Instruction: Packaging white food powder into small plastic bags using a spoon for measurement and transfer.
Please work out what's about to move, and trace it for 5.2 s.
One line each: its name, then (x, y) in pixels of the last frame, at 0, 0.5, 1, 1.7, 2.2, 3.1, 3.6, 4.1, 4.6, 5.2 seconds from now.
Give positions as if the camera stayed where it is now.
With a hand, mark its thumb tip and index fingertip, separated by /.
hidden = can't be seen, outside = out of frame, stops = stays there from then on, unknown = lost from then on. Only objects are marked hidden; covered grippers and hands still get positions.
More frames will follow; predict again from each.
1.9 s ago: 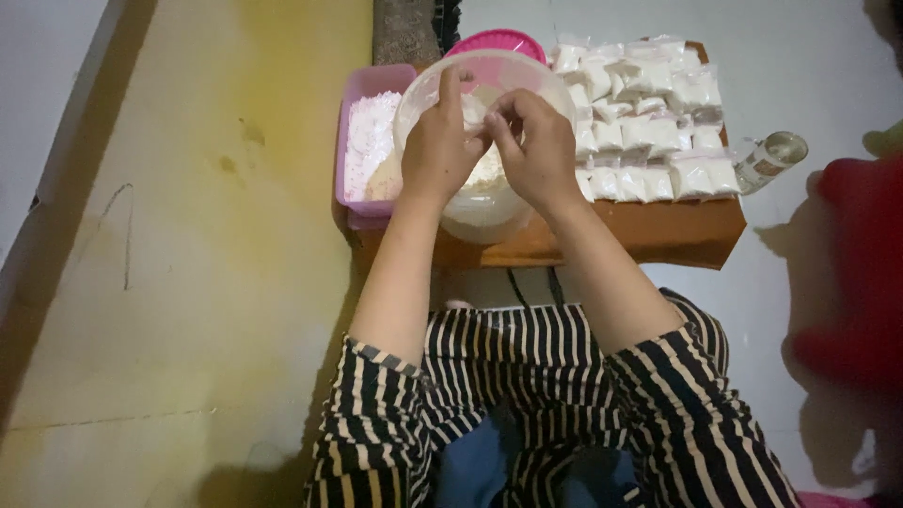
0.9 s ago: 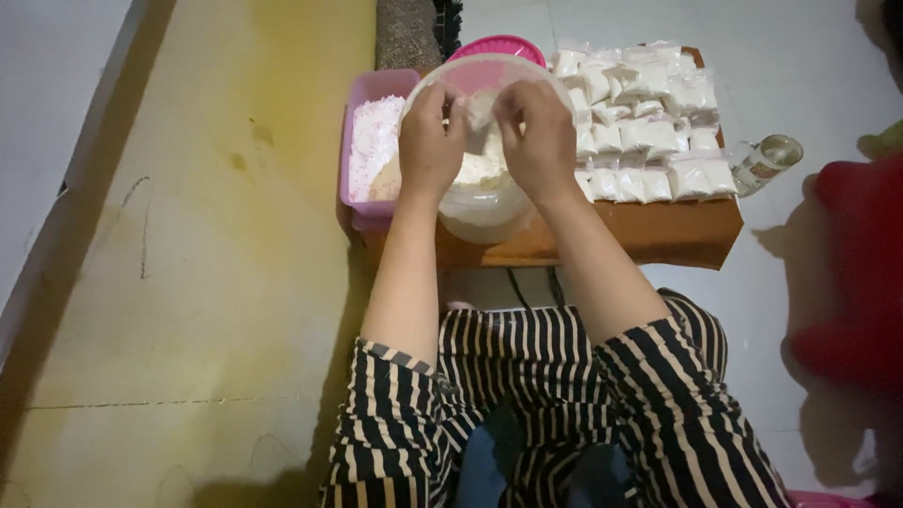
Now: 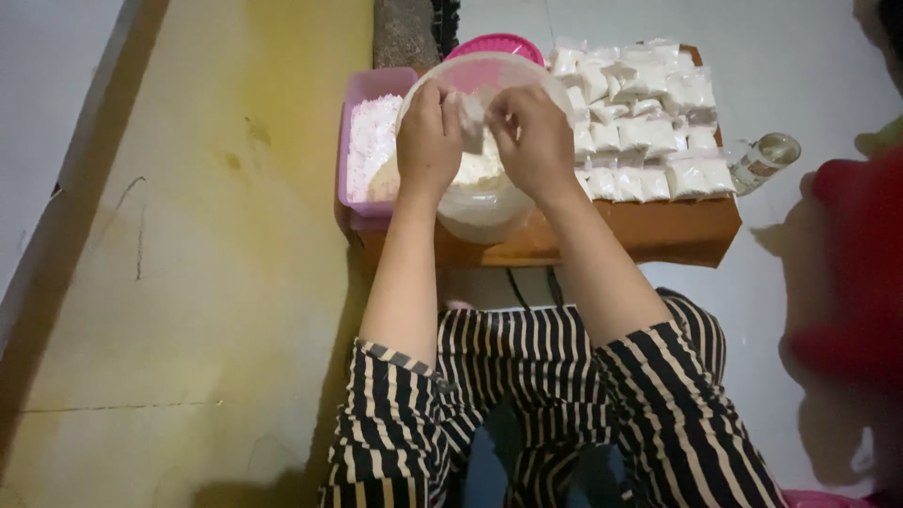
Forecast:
small plastic bag filled with white powder: (474, 126) (471, 134) (474, 133) (477, 132) (475, 138) (481, 140) (480, 144) (477, 134) (480, 138) (476, 144)
left hand: (450, 99)/(456, 105) (448, 106)/(453, 101) (456, 104)/(460, 107) (458, 102)/(460, 106) (458, 102)/(462, 110) (477, 122)/(474, 116) (472, 132)/(468, 112) (464, 117)/(449, 107) (469, 125)/(453, 104) (468, 131)/(456, 108)
right hand: (495, 120)/(494, 117) (490, 129)/(498, 95) (491, 123)/(501, 91) (501, 124)/(497, 97) (495, 124)/(494, 94) (498, 131)/(497, 105) (492, 135)/(493, 105) (499, 123)/(501, 100) stops

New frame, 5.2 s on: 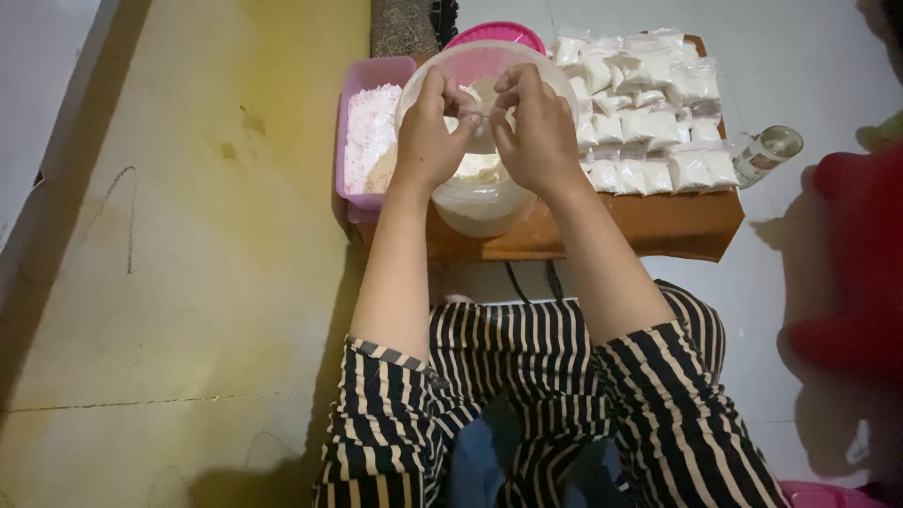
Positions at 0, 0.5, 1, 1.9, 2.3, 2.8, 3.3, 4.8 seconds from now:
small plastic bag filled with white powder: (481, 133) (481, 135) (485, 130) (492, 123) (492, 123) (492, 128) (483, 123) (686, 147)
left hand: (473, 119)/(461, 94) (480, 123)/(462, 96) (478, 115)/(458, 98) (472, 108)/(451, 102) (469, 111)/(452, 103) (479, 120)/(467, 86) (469, 112)/(452, 86) (477, 108)/(448, 69)
right hand: (500, 119)/(505, 85) (494, 123)/(503, 94) (500, 117)/(506, 96) (516, 109)/(521, 93) (517, 108)/(522, 93) (510, 110)/(516, 94) (474, 136)/(489, 90) (687, 159)/(711, 132)

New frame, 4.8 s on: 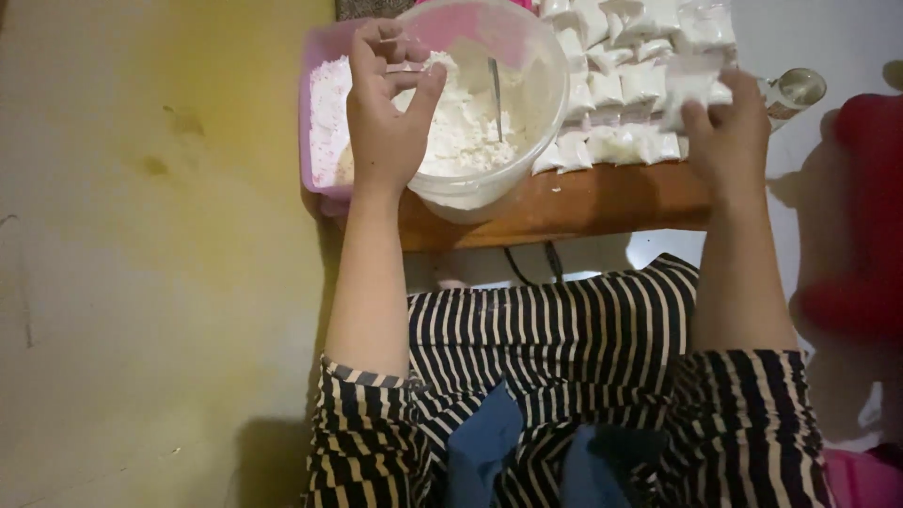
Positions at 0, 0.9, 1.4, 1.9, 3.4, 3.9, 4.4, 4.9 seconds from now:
small plastic bag filled with white powder: (691, 93) (685, 131) (658, 127) stops
small clear plastic zip bag: (405, 68) (406, 76) (394, 82) (314, 129) (323, 100) (413, 75) (432, 71) (438, 92)
left hand: (441, 74)/(399, 27) (441, 72)/(401, 30) (424, 77)/(389, 42) (331, 109)/(322, 104) (305, 99)/(300, 95) (383, 62)/(367, 46) (438, 49)/(436, 50) (417, 54)/(425, 62)
right hand: (693, 109)/(722, 75) (682, 123)/(720, 93) (473, 52)/(485, 24) (489, 63)/(508, 32) (457, 84)/(476, 54) (446, 102)/(441, 46) (465, 60)/(460, 60) (464, 68)/(463, 41)

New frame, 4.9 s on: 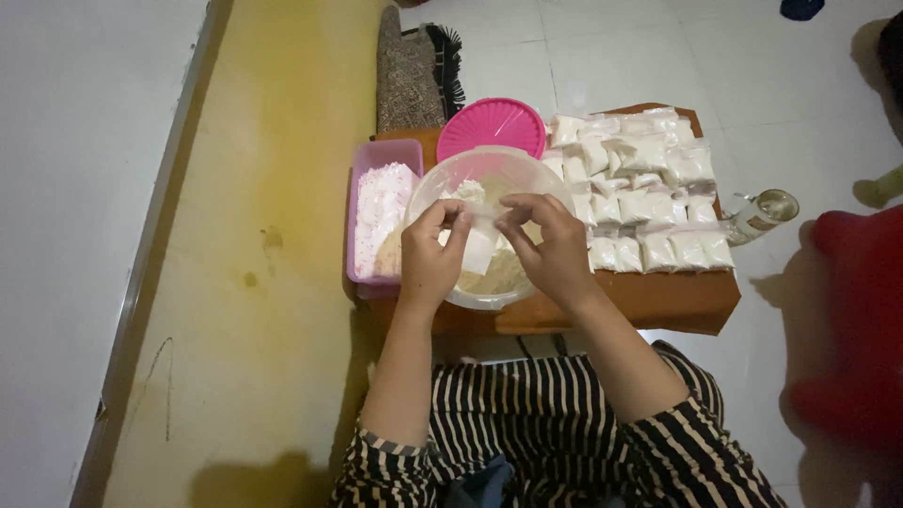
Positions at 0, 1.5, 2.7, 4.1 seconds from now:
left hand: (465, 212)/(470, 216) (516, 245)/(481, 187) (500, 250)/(479, 212) (502, 262)/(478, 230)
right hand: (502, 221)/(502, 205) (507, 213)/(499, 232) (488, 232)/(491, 240) (484, 263)/(494, 246)

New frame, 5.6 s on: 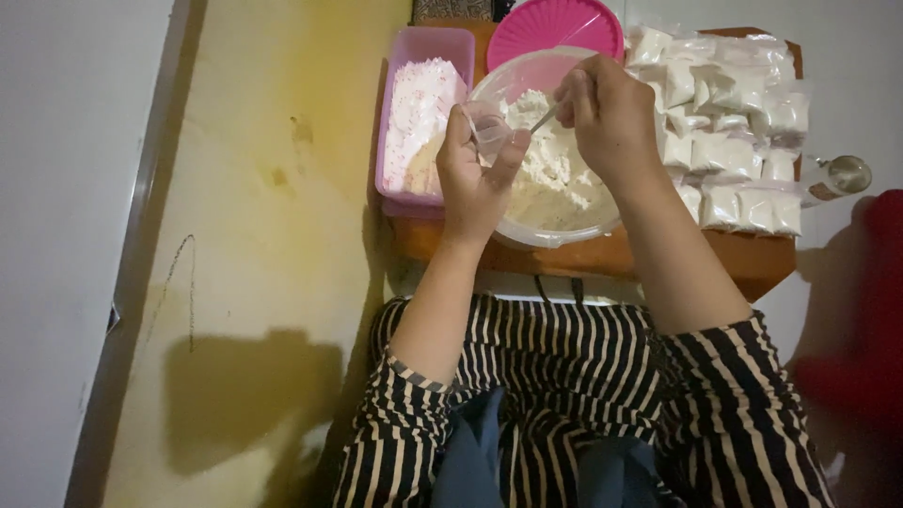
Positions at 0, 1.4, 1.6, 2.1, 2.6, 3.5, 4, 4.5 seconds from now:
small clear plastic zip bag: (488, 131) (524, 136) (544, 140) (545, 140) (535, 143) (512, 139) stops
long metal spoon: (547, 116) (601, 91) (649, 69) (644, 88) (596, 128) (544, 110) (541, 113) (536, 118)
left hand: (525, 136)/(502, 118) (558, 143)/(529, 117) (564, 155)/(526, 146) (563, 157)/(531, 141) (570, 143)/(535, 144) (544, 146)/(520, 130) (545, 144)/(523, 131) (558, 138)/(523, 141)
right hand: (576, 76)/(566, 91) (672, 45)/(656, 48) (763, 14)/(738, 9) (743, 26)/(720, 30) (649, 107)/(627, 117) (569, 69)/(560, 79) (564, 76)/(556, 82) (545, 93)/(537, 103)

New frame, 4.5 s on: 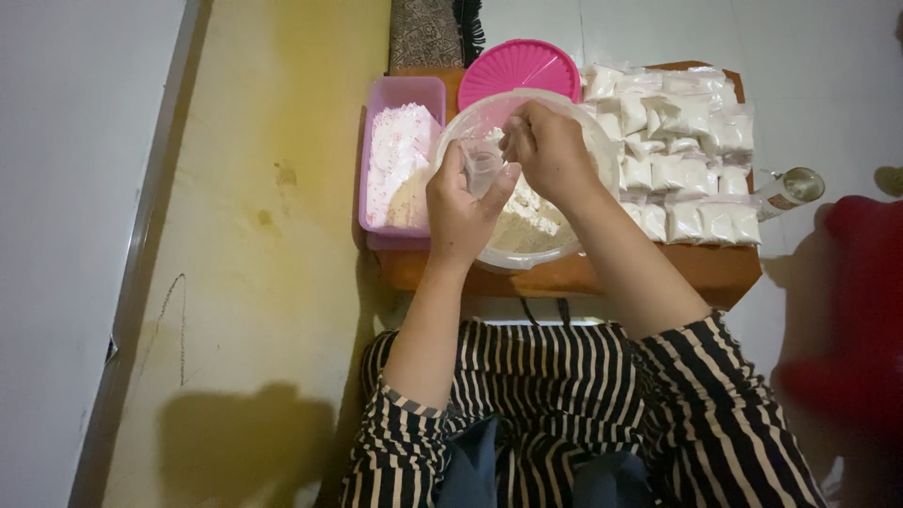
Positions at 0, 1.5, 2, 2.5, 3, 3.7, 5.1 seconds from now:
small clear plastic zip bag: (481, 165) (483, 168) (492, 165) (521, 178) (518, 178) (513, 171) (483, 169)
long metal spoon: (506, 147) (516, 145) (590, 112) (630, 114) (568, 155) (580, 144) hidden
left hand: (523, 164)/(492, 168) (514, 171)/(493, 162) (521, 171)/(494, 171) (532, 195)/(503, 187) (539, 193)/(519, 179) (544, 180)/(507, 166) (528, 171)/(488, 173)
right hand: (512, 124)/(506, 133) (530, 111)/(522, 120) (653, 71)/(637, 68) (725, 65)/(701, 66) (619, 117)/(616, 122) (634, 120)/(619, 122) (502, 123)/(501, 137)

